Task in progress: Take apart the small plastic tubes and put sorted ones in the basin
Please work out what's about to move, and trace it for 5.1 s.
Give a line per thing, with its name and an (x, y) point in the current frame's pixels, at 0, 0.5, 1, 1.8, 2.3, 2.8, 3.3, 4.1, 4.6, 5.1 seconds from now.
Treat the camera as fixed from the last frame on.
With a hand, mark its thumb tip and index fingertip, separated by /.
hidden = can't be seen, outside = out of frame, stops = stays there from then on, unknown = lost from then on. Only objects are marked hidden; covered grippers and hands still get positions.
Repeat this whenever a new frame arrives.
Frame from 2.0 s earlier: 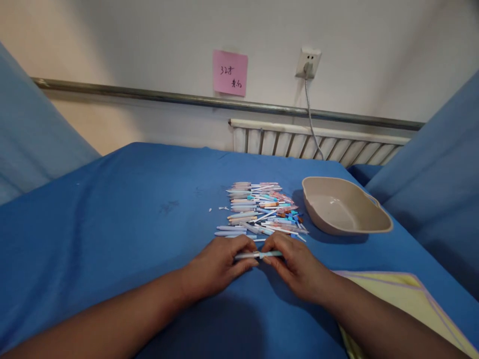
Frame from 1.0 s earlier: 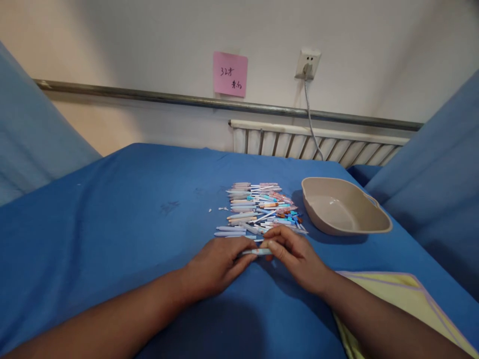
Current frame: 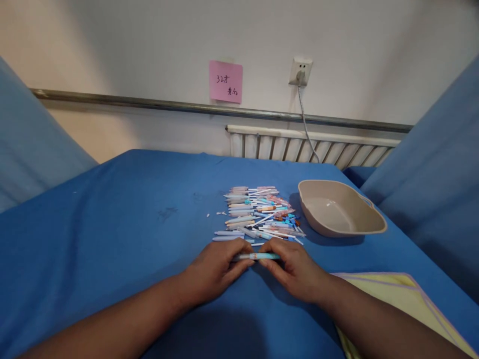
teal and white pen tube: (267, 256) (269, 256) (270, 255) (263, 257) (275, 253) (275, 253) (271, 255) (270, 255) (273, 248) (267, 258)
translucent grey pen barrel: (244, 256) (248, 257) (250, 255) (247, 256) (244, 250) (241, 250) (242, 252) (243, 254) (242, 246) (245, 258)
left hand: (252, 264)/(251, 261) (252, 254)/(255, 252) (252, 253)/(247, 257) (249, 260)/(253, 258) (250, 251)/(249, 258) (250, 253)/(249, 257) (251, 254)/(247, 260) (251, 255)/(248, 259) (250, 249)/(251, 250) (255, 262)/(258, 264)
right hand: (263, 264)/(260, 262) (265, 262)/(260, 261) (266, 260)/(263, 260) (264, 257)/(265, 266) (267, 255)/(268, 259) (268, 256)/(267, 259) (266, 262)/(262, 260) (266, 261)/(265, 263) (271, 252)/(270, 255) (265, 265)/(262, 263)

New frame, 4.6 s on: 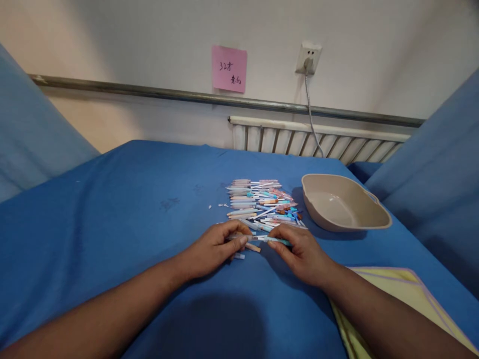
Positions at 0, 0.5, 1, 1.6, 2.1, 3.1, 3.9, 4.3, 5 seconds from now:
teal and white pen tube: (274, 240) (268, 250) (273, 244) (271, 241) (273, 252) stops
translucent grey pen barrel: (242, 237) (246, 249) (236, 243) (226, 225) (245, 245) (247, 247) (252, 243) (248, 229) (242, 228)
thin white pen refill: hidden hidden (254, 243) (248, 221) (272, 241) (272, 246) (275, 239) (267, 217) (263, 216)
left hand: (251, 240)/(252, 242) (256, 253)/(258, 255) (248, 247)/(247, 252) (239, 227)/(240, 231) (256, 250)/(253, 250) (256, 250)/(254, 248) (260, 245)/(268, 242) (251, 231)/(256, 228) (247, 229)/(249, 228)
right hand: (272, 244)/(271, 247) (265, 256)/(262, 254) (271, 249)/(268, 249) (273, 240)/(274, 235) (273, 243)/(270, 246) (270, 250)/(263, 251) (285, 238)/(268, 220) (300, 210)/(291, 211) (288, 241)/(283, 240)

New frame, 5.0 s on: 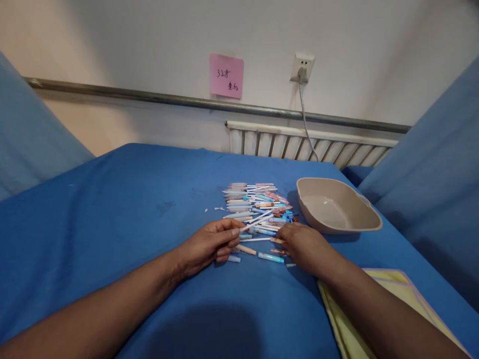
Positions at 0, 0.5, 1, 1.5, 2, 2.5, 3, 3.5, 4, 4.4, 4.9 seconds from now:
translucent grey pen barrel: (238, 231) (235, 230) (236, 232) (237, 240) (240, 247) (246, 250) (243, 249) (240, 246) (243, 248) (242, 247) (238, 244)
thin white pen refill: (258, 219) (255, 220) (256, 225) (251, 240) hidden hidden hidden hidden hidden hidden (254, 243)
orange and white pen tube: (277, 240) (278, 219) (280, 225) (267, 238) (263, 246) (262, 250) (263, 248) (264, 248) (265, 248) (265, 246) (270, 241)
left hand: (243, 233)/(244, 231) (239, 231)/(242, 231) (242, 232)/(245, 232) (245, 243)/(251, 243) (249, 252)/(258, 251) (251, 256)/(260, 254) (251, 256)/(252, 254) (250, 249)/(251, 252) (254, 252)/(255, 252) (250, 250)/(250, 254) (247, 247)/(249, 249)
right hand: (284, 244)/(279, 243) (285, 224)/(279, 227) (283, 227)/(273, 226) (276, 241)/(264, 241) (268, 251)/(259, 249) (265, 252)/(264, 259) (263, 251)/(263, 256) (266, 254)/(265, 252) (265, 253)/(263, 253) (266, 250)/(265, 252) (271, 243)/(267, 246)

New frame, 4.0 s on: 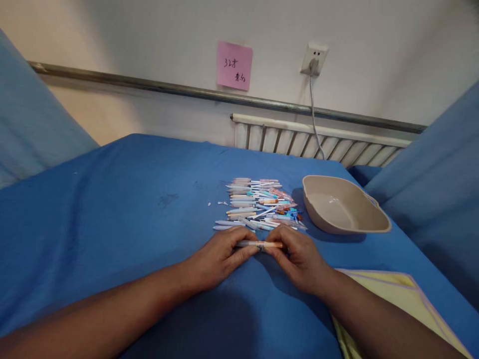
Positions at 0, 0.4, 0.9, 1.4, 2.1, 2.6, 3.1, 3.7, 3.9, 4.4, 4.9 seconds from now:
teal and white pen tube: (272, 252) (272, 252) (272, 252) (272, 252) (272, 252) (272, 252) (272, 250) (267, 240) (277, 228) (277, 228) (273, 231)
translucent grey pen barrel: (246, 243) (246, 242) (242, 239) (242, 239) (235, 221) (239, 223) (238, 224) (247, 237) (246, 238) (254, 243) (253, 247)
thin white pen refill: hidden hidden (258, 239) (252, 239) (275, 221) (277, 236) hidden hidden hidden hidden hidden
orange and white pen tube: (270, 244) (270, 242) (275, 237) (271, 240) (291, 223) (290, 240) hidden hidden hidden hidden hidden
left hand: (258, 248)/(259, 248) (254, 245)/(253, 250) (250, 243)/(252, 245) (250, 243)/(253, 246) (240, 223)/(239, 228) (245, 224)/(241, 228) (246, 226)/(244, 229) (250, 242)/(250, 245) (251, 242)/(251, 245) (261, 246)/(255, 249) (259, 249)/(254, 252)
right hand: (269, 249)/(267, 249) (270, 247)/(269, 248) (275, 240)/(271, 243) (271, 244)/(268, 244) (290, 226)/(286, 228) (291, 240)/(292, 242) (275, 259)/(274, 257) (273, 250)/(271, 246) (280, 229)/(278, 231) (279, 224)/(278, 223) (278, 231)/(284, 230)

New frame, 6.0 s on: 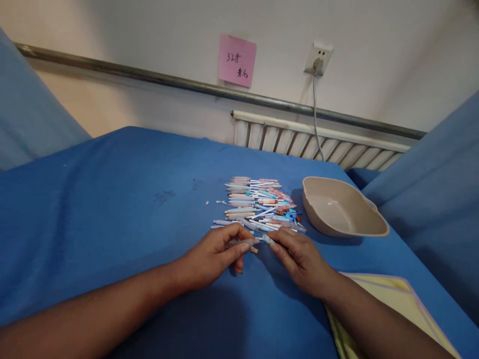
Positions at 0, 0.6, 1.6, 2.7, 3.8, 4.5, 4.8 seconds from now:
teal and white pen tube: (270, 240) (274, 244) (270, 251) (270, 253) (270, 256) (264, 260) (265, 262)
translucent grey pen barrel: (247, 241) (248, 244) (244, 250) (246, 250) (245, 250) (243, 254) (243, 254)
left hand: (254, 245)/(253, 248) (256, 249)/(254, 251) (254, 256)/(254, 252) (254, 257)/(254, 260) (242, 256)/(245, 260) (252, 259)/(247, 263) (243, 261)/(247, 264)
right hand: (272, 248)/(263, 247) (273, 248)/(266, 248) (265, 257)/(262, 253) (266, 259)/(260, 258) (266, 265)/(254, 258) (265, 269)/(249, 259) (264, 269)/(249, 261)

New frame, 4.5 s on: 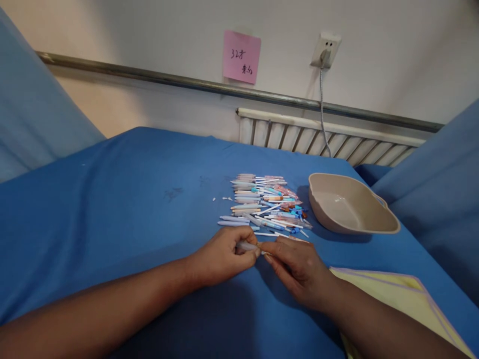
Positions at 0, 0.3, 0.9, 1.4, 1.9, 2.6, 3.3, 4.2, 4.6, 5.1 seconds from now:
teal and white pen tube: (269, 253) (270, 255) (266, 253) (274, 251) (267, 244) (263, 245) (272, 241) (276, 248) (272, 248) (277, 252)
translucent grey pen barrel: (249, 247) (249, 247) (251, 247) (249, 245) (243, 238) (245, 239) (248, 235) (236, 212) (241, 209) (234, 209)
left hand: (257, 252)/(253, 256) (249, 254)/(252, 258) (251, 257)/(255, 250) (252, 253)/(254, 248) (246, 246)/(248, 241) (253, 246)/(251, 244) (255, 235)/(256, 237) (241, 208)/(235, 215) (240, 211)/(237, 215) (235, 205)/(228, 211)
right hand: (270, 262)/(254, 252) (269, 262)/(255, 255) (264, 253)/(265, 262) (262, 254)/(265, 253) (253, 246)/(260, 245) (260, 233)/(262, 257) (267, 241)/(270, 249) (273, 253)/(271, 252) (273, 252)/(271, 251) (277, 238)/(274, 240)

